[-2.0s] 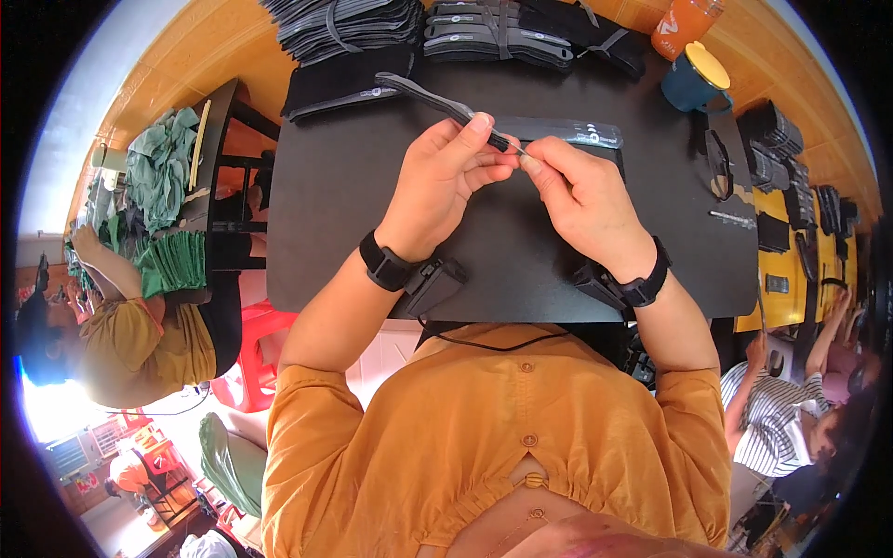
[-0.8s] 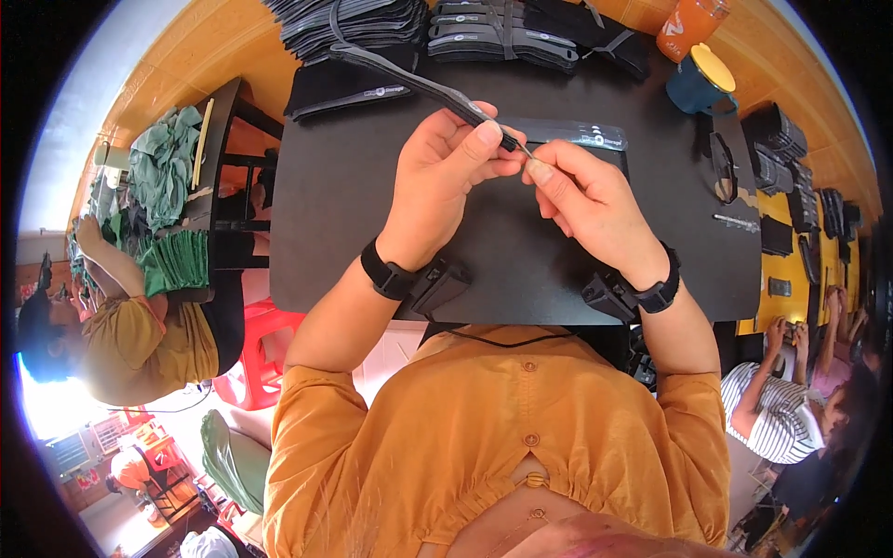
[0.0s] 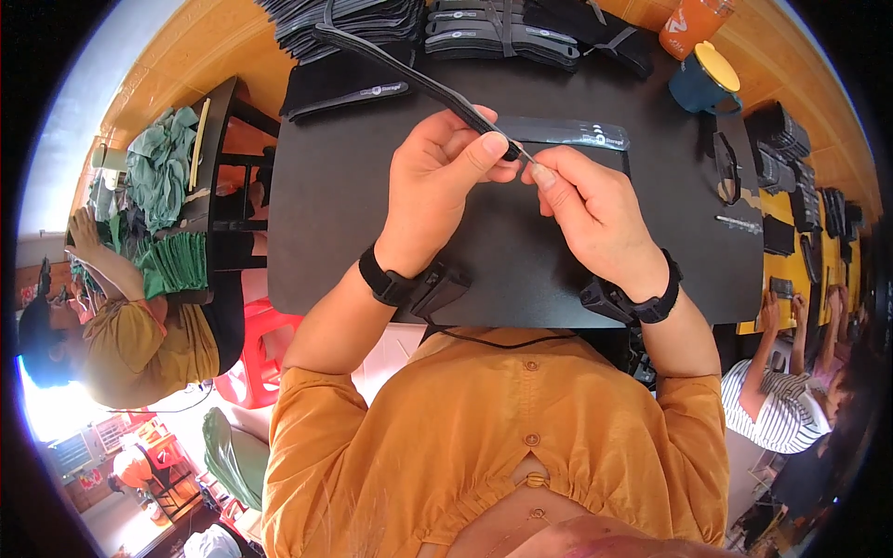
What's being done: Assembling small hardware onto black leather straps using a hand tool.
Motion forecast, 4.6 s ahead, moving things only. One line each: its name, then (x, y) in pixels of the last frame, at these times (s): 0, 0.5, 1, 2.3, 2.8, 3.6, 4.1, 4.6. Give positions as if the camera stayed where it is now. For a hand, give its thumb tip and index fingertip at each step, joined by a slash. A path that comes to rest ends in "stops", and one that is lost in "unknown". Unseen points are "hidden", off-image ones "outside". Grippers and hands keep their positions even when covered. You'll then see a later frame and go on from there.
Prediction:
small yellow-handled screwdriver: (544, 172) (543, 172) (542, 172) (579, 155) (548, 176) (547, 180) stops
black strap with white logo: (426, 82) (424, 77) (417, 81) (458, 93) (480, 66) (491, 67) (475, 63) (489, 66)
layered black strap with white logo: (424, 86) (422, 81) (416, 85) (458, 96) (483, 67) (494, 69) (478, 65) (492, 67)
left hand: (492, 136)/(491, 116) (491, 137)/(491, 114) (496, 140)/(488, 116) (487, 134)/(514, 113) (478, 115)/(512, 107) (485, 120)/(519, 116) (498, 128)/(515, 116) (501, 131)/(521, 123)
right hand: (541, 177)/(532, 174) (540, 177)/(536, 178) (537, 175)/(540, 175) (555, 149)/(555, 134) (546, 175)/(532, 177) (544, 176)/(525, 184) (541, 176)/(530, 185) (540, 175)/(532, 190)

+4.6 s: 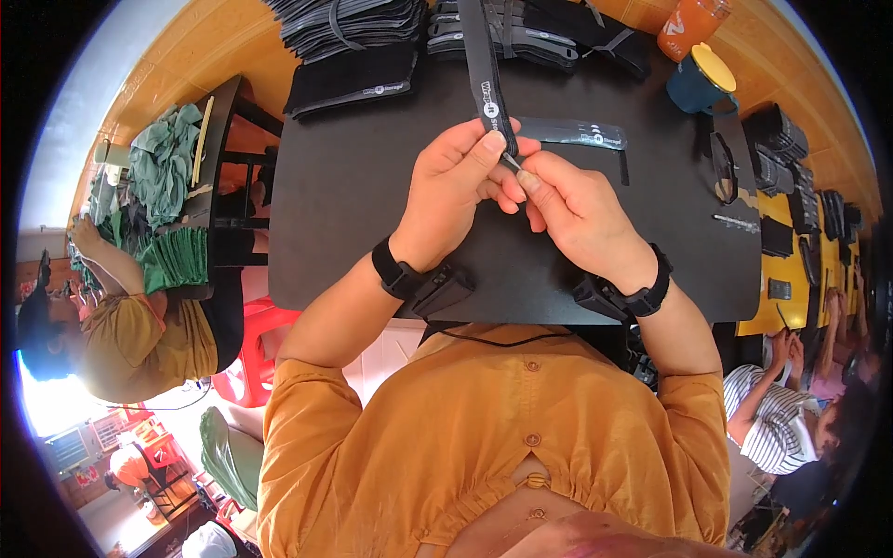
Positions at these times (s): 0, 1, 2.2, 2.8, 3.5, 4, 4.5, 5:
small yellow-handled screwdriver: (533, 184) (571, 184) (593, 223) (621, 245) (712, 202) (613, 273) (716, 121) (712, 134)
black strap with white logo: (481, 70) (494, 71) (543, 144) (539, 206) (659, 190) (532, 187) (649, 96) (666, 99)
layered black strap with white logo: (484, 71) (500, 72) (546, 112) (532, 131) (585, 165) (532, 169) (550, 170) (445, 155)
left hand: (492, 134)/(513, 127) (491, 129)/(515, 134) (540, 182)/(534, 185) (523, 236)/(531, 245) (521, 258)/(536, 252) (551, 215)/(560, 215) (526, 256)/(548, 260) (442, 203)/(454, 185)
right hand: (530, 178)/(523, 193) (540, 189)/(542, 179) (549, 188)/(553, 180) (554, 221)/(556, 207) (724, 135)/(689, 127) (553, 285)/(547, 222) (687, 57)/(690, 85) (684, 84)/(685, 98)

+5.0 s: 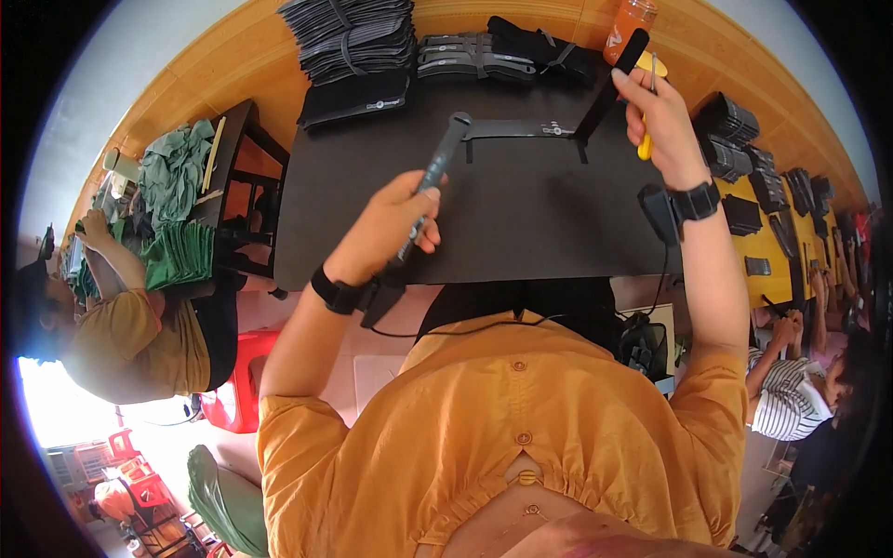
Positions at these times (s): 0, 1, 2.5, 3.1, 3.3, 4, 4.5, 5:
small yellow-handled screwdriver: (650, 112) (599, 195) (615, 153) (612, 155) (612, 155) (613, 156) (609, 156) (606, 155)
black strap with white logo: (608, 92) (531, 207) (516, 131) stops
layered black strap with white logo: (431, 179) (386, 151) stops
left hand: (434, 192)/(443, 183) (510, 214)/(502, 212) (463, 149)/(448, 159) stops
right hand: (619, 76)/(624, 89) (569, 196)/(551, 203) (583, 151)/(593, 161) stops

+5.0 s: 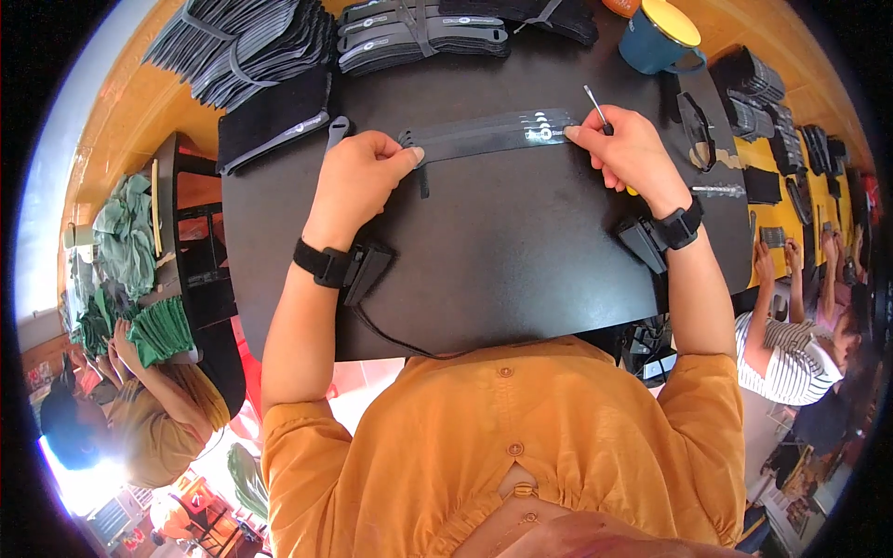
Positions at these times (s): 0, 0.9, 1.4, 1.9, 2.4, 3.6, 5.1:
small yellow-handled screwdriver: (611, 135) (558, 187) (559, 234) (568, 239) (543, 292) (544, 297) (563, 340)
black strap with white logo: (491, 142) (494, 196) stops
layered black strap with white logo: (336, 134) (374, 144) (507, 160) (444, 86) (450, 96) (451, 116) (439, 158)
left hand: (417, 152)/(400, 164) (361, 213)/(342, 194) (450, 251)/(493, 253) (460, 200)/(492, 167) (450, 199)/(497, 163) (474, 218)/(504, 195) (505, 286)/(472, 301)
right hand: (573, 132)/(587, 140) (516, 196)/(515, 185) (508, 208)/(498, 212) (562, 237)/(541, 228) (538, 280)/(518, 293) (530, 284)/(503, 233) (550, 308)/(493, 269)

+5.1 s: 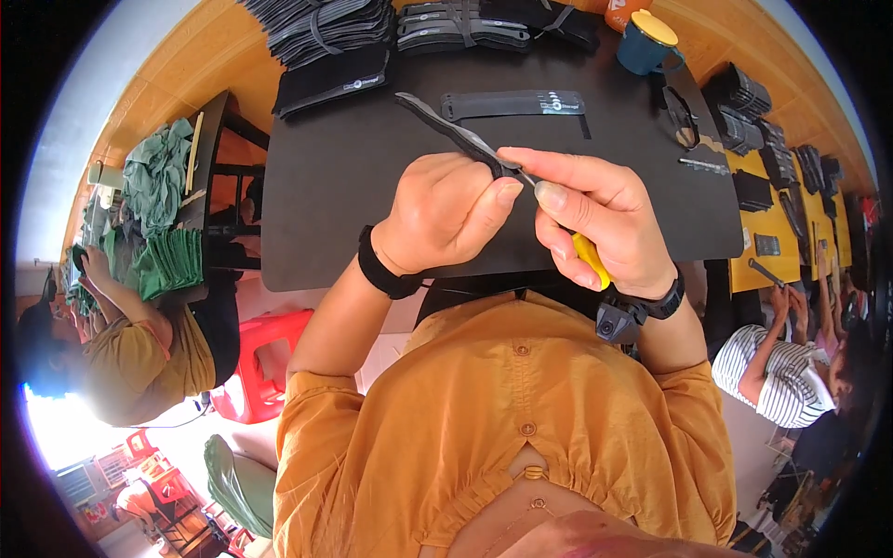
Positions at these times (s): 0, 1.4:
small yellow-handled screwdriver: (565, 223) (575, 196)
layered black strap with white logo: (462, 137) (468, 157)
left hand: (516, 184)/(487, 201) (529, 201)/(495, 219)
right hand: (552, 189)/(507, 158) (527, 168)/(525, 165)

